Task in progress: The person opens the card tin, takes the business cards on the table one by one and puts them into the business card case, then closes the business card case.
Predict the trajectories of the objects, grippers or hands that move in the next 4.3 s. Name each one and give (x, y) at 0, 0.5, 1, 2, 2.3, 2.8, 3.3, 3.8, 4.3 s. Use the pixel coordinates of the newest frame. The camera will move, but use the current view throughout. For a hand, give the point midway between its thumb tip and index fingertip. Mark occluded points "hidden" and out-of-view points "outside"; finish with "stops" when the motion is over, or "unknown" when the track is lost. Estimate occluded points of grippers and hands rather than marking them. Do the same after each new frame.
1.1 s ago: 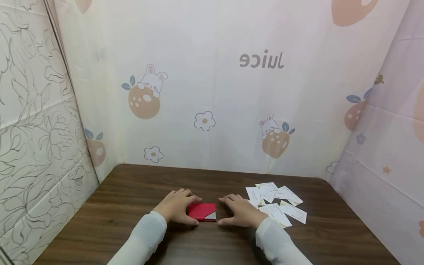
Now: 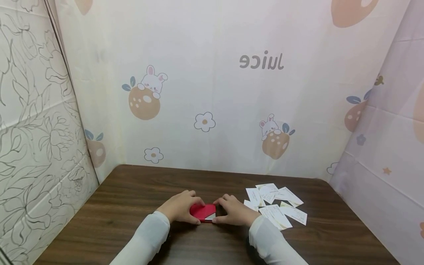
left hand: (208, 217) (207, 217) (208, 217) (199, 202) (200, 195) (201, 189) (201, 195) (203, 198) (201, 204)

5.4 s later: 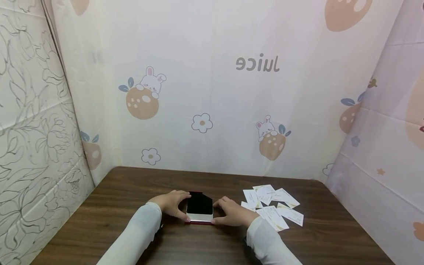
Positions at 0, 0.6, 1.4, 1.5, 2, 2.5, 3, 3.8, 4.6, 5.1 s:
right hand: (218, 216) (218, 213) (244, 199) (247, 198) (257, 200) (258, 201) (262, 202) (261, 204) (261, 202) (262, 194)

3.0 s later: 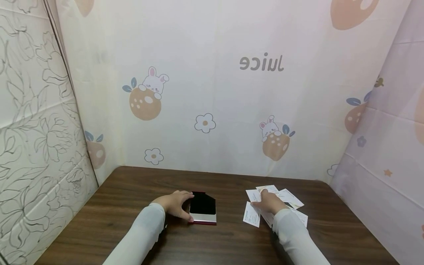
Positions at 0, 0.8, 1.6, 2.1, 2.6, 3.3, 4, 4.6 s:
white business card: (254, 196) (253, 196) (253, 195) (251, 194) (248, 192) (232, 192) (208, 197) (203, 202)
right hand: (265, 202) (265, 204) (264, 203) (266, 195) (262, 188) (243, 187) (219, 192) (212, 196)

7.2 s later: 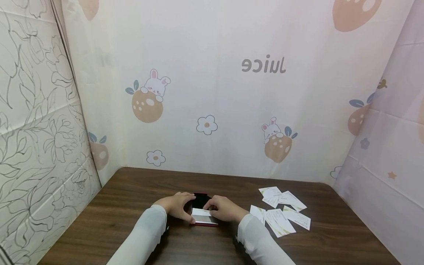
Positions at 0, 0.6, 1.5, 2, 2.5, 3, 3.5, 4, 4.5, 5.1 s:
white business card: (258, 213) (258, 213) (258, 213) (258, 213) (254, 218) (252, 216) (253, 214) (252, 214) (251, 214) (248, 212)
right hand: (214, 213) (213, 214) (237, 213) (254, 214) (260, 220) (259, 217) (263, 222) (264, 221) (264, 222) (261, 213)

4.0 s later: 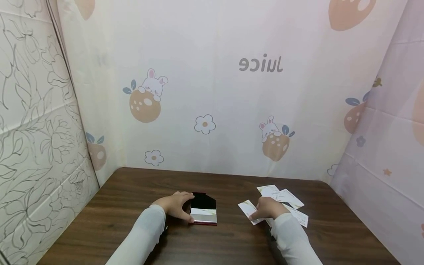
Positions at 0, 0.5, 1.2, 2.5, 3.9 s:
white business card: (250, 212) (248, 211) (246, 209) (237, 196) (204, 205)
right hand: (263, 219) (262, 220) (259, 212) (248, 193) (214, 199)

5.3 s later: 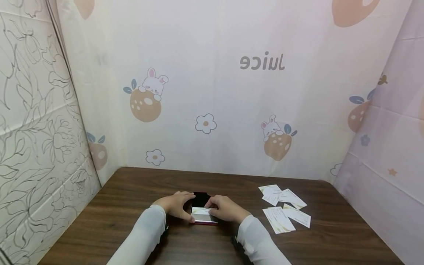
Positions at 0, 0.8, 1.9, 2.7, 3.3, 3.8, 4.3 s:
right hand: (214, 212) (213, 212) (255, 209) (287, 215) (290, 222) stops

